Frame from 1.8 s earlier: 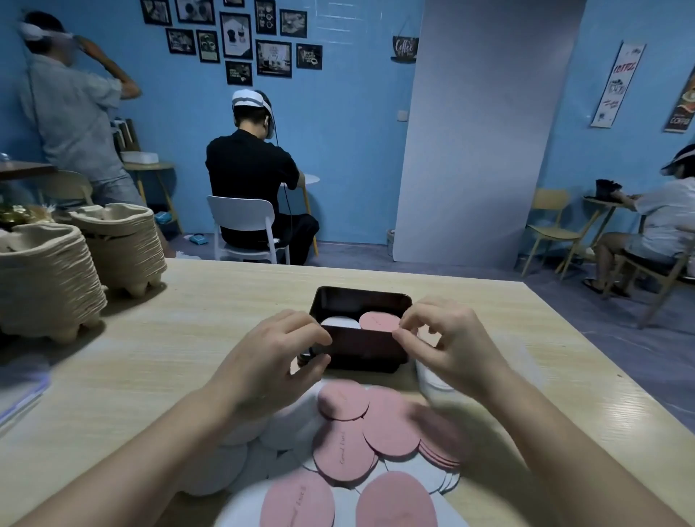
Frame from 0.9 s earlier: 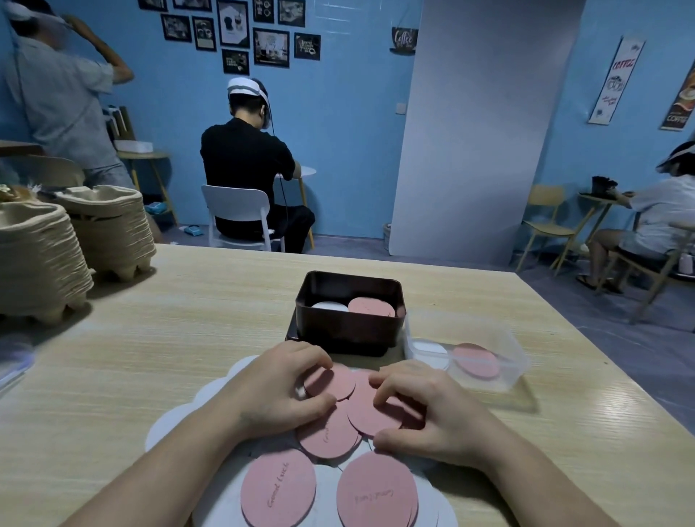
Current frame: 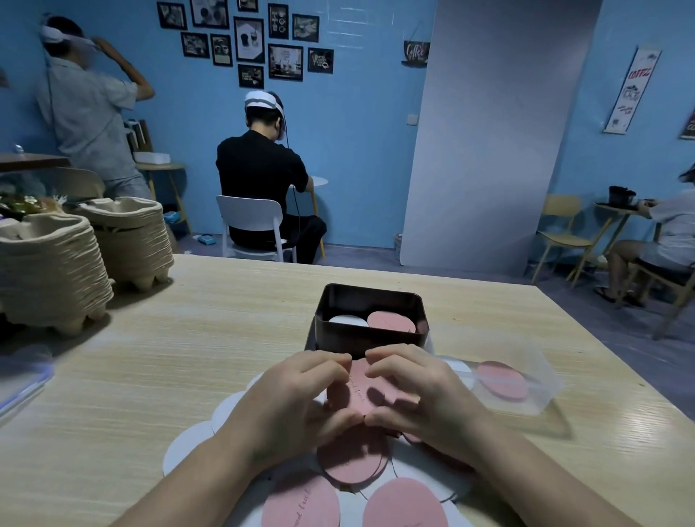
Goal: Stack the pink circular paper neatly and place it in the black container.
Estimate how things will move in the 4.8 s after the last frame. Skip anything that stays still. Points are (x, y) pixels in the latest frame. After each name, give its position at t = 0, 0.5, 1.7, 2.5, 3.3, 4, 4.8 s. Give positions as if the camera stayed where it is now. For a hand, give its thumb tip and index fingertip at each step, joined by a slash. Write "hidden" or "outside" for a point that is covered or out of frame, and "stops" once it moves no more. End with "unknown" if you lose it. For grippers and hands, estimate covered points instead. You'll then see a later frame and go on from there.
stack of pink paper circles: (372, 389) (378, 383) (388, 408) (389, 407) (382, 397) (379, 395) (396, 413)
pink paper circle: (353, 387) (375, 382) hidden hidden hidden hidden hidden
pink paper circle: hidden (341, 399) (344, 403) (339, 370) (372, 395) (379, 395) hidden
left hand: (363, 411)/(341, 389) (357, 404)/(347, 383) (323, 414)/(356, 376) (333, 394)/(325, 382) (365, 418)/(355, 385) (365, 417)/(360, 400) (343, 465)/(346, 425)
right hand: (362, 412)/(368, 373) (382, 403)/(390, 389) (386, 438)/(398, 417) (387, 436)/(402, 416) (378, 423)/(389, 406) (376, 430)/(385, 401) (395, 443)/(392, 409)

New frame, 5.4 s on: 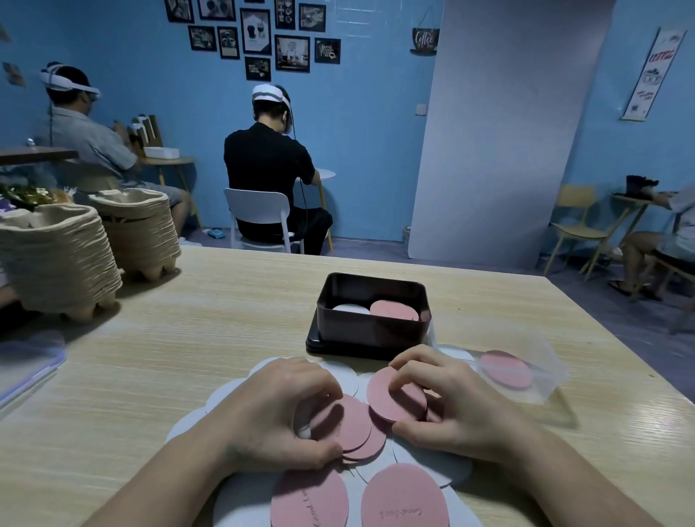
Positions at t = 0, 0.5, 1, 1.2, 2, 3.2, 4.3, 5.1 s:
stack of pink paper circles: (396, 396) (388, 397) (379, 392) (377, 385) (371, 392) (385, 386) (375, 386) (366, 386)
pink paper circle with writing: (340, 424) (342, 388) (356, 389) (361, 382) (370, 391) hidden hidden hidden
pink paper circle with writing: (364, 439) (364, 439) (364, 439) (364, 439) (364, 439) (349, 427) (358, 382) (364, 384)
left hand: (336, 449)/(334, 407) (339, 416)/(325, 387) (352, 424)/(337, 384) (342, 408)/(342, 373) (359, 419)/(350, 396) (353, 461)/(354, 399) (363, 413)/(341, 382) (358, 406)/(349, 371)
right hand: (397, 426)/(397, 398) (383, 429)/(386, 394) (374, 424)/(374, 395) (374, 416)/(379, 389) (368, 421)/(379, 396) (383, 420)/(389, 383) (368, 419)/(367, 386) (371, 419)/(370, 384)

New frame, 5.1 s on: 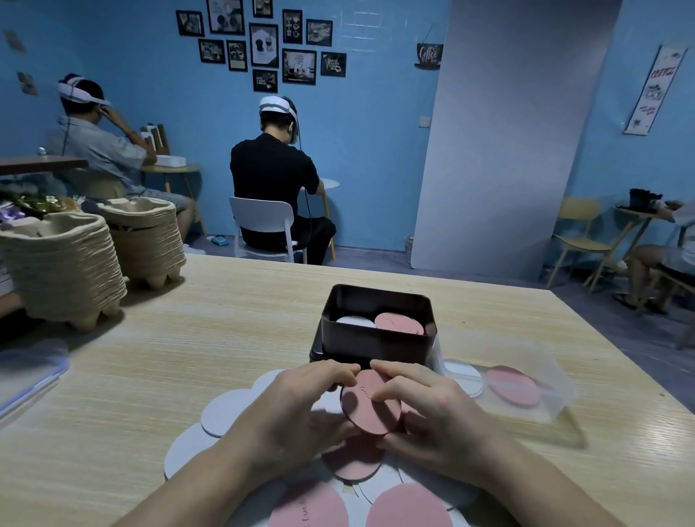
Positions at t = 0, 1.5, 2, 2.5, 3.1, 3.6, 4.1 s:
stack of pink paper circles: (371, 402) (391, 396) (386, 405) (375, 399) (375, 405) (371, 409) (372, 399)
pink paper circle: (353, 457) (344, 435) (349, 402) (366, 397) (375, 405) hidden hidden
left hand: (363, 423)/(354, 386) (341, 462)/(339, 414) (352, 435)/(338, 394) (356, 430)/(344, 392) (356, 428)/(350, 393) (368, 434)/(354, 411) (362, 424)/(353, 399)
right hand: (376, 437)/(376, 400) (388, 431)/(395, 396) (375, 438)/(378, 389) (374, 431)/(386, 407) (373, 438)/(384, 407) (369, 443)/(379, 411) (380, 430)/(388, 405)

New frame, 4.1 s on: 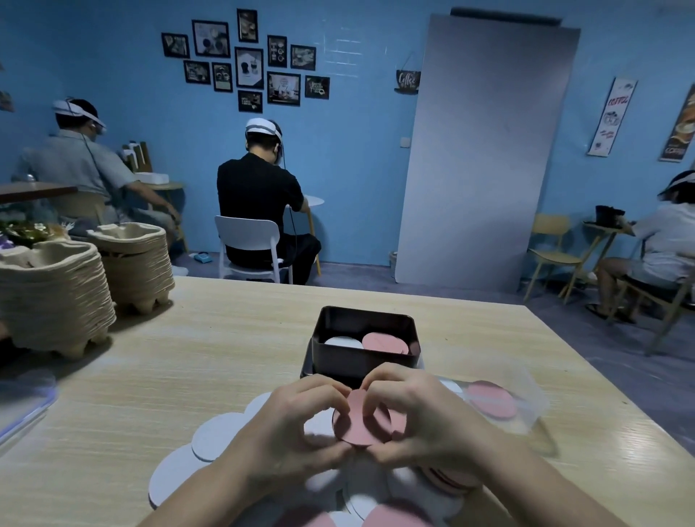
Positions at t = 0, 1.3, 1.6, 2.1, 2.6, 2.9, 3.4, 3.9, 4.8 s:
stack of pink paper circles: (363, 418) (384, 339) stops
pink paper circle with writing: (304, 518) (304, 518) (304, 518) (304, 518) (304, 518) outside (311, 504) (330, 441) (345, 439)
stack of pink paper circles: (396, 516) (396, 516) (396, 516) (396, 516) outside outside (389, 515) (364, 435) (346, 440)
left hand: (353, 443)/(345, 419) (340, 368)/(344, 346) (333, 373)/(338, 347) (335, 407)/(336, 402) outside/(359, 505) outside/(334, 513) outside/(322, 467) (336, 486)/(330, 429) (343, 469)/(327, 444)
right hand: (371, 448)/(377, 424) (380, 347)/(392, 333) (382, 336)/(392, 334) (419, 387)/(423, 391) outside outside outside/(387, 490) (348, 462)/(350, 416) (347, 475)/(358, 442)

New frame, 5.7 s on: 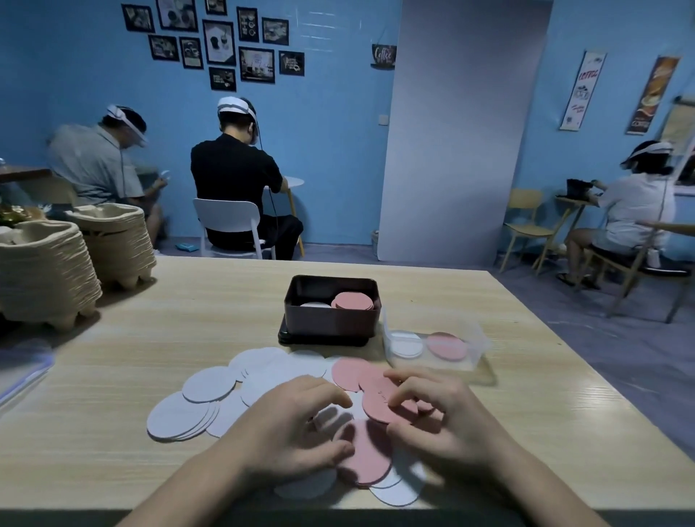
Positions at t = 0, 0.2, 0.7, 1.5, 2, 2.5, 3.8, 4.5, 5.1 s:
stack of pink paper circles: (389, 402) (404, 410) (406, 408) (376, 400) (373, 414) (377, 414) (400, 413) (370, 407) (371, 415)
pink paper circle: (363, 452) (361, 451) (349, 414) (368, 399) (372, 414) hidden hidden hidden hidden
pink paper circle: hidden hidden (363, 456) (363, 456) (363, 456) (363, 456) (355, 408) (366, 407) (372, 415)
left hand: (350, 445)/(349, 406) (359, 476)/(362, 411) (345, 440)/(347, 398) (349, 424)/(348, 395) (345, 431)/(355, 413) (357, 427)/(360, 412) (351, 433)/(350, 394) (353, 437)/(353, 391) (356, 439)/(356, 398)
right hand: (389, 423)/(393, 409) (402, 437)/(409, 421) (402, 439)/(411, 417) (379, 424)/(387, 405) (372, 444)/(386, 416) (368, 440)/(382, 422) (391, 440)/(396, 406) (370, 434)/(378, 416) (365, 447)/(372, 415)

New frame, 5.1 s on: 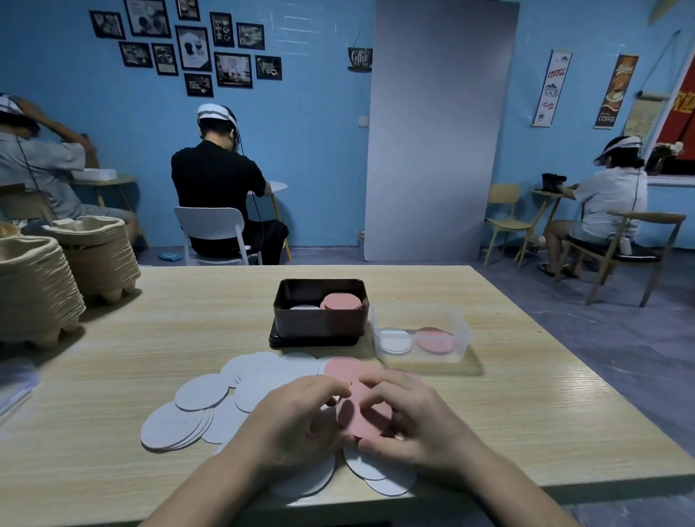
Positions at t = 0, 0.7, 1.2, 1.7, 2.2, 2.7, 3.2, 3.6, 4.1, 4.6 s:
stack of pink paper circles: (364, 411) (422, 376) (433, 370) (431, 370) (428, 374) (429, 372) (384, 370) (381, 358) (376, 358) (360, 356)
small bunch of pink paper circles: hidden (389, 386) (400, 383) (396, 382) (392, 377) (381, 376) (372, 369) (381, 358) hidden hidden
left hand: (350, 435)/(348, 395) (365, 392)/(360, 375) (415, 399)/(401, 367) (404, 396)/(392, 367) (414, 395)/(402, 358) (385, 394)/(387, 360) (380, 391)/(369, 362) (361, 374)/(358, 353) (365, 381)/(357, 363) (350, 379)/(341, 365)
right hand: (359, 442)/(364, 411) (414, 397)/(419, 369) (425, 390)/(436, 370) (421, 390)/(433, 369) (419, 391)/(429, 368) (420, 392)/(429, 367) (383, 394)/(378, 369) (379, 383)/(386, 365) (372, 382)/(383, 365) (353, 376)/(369, 361)

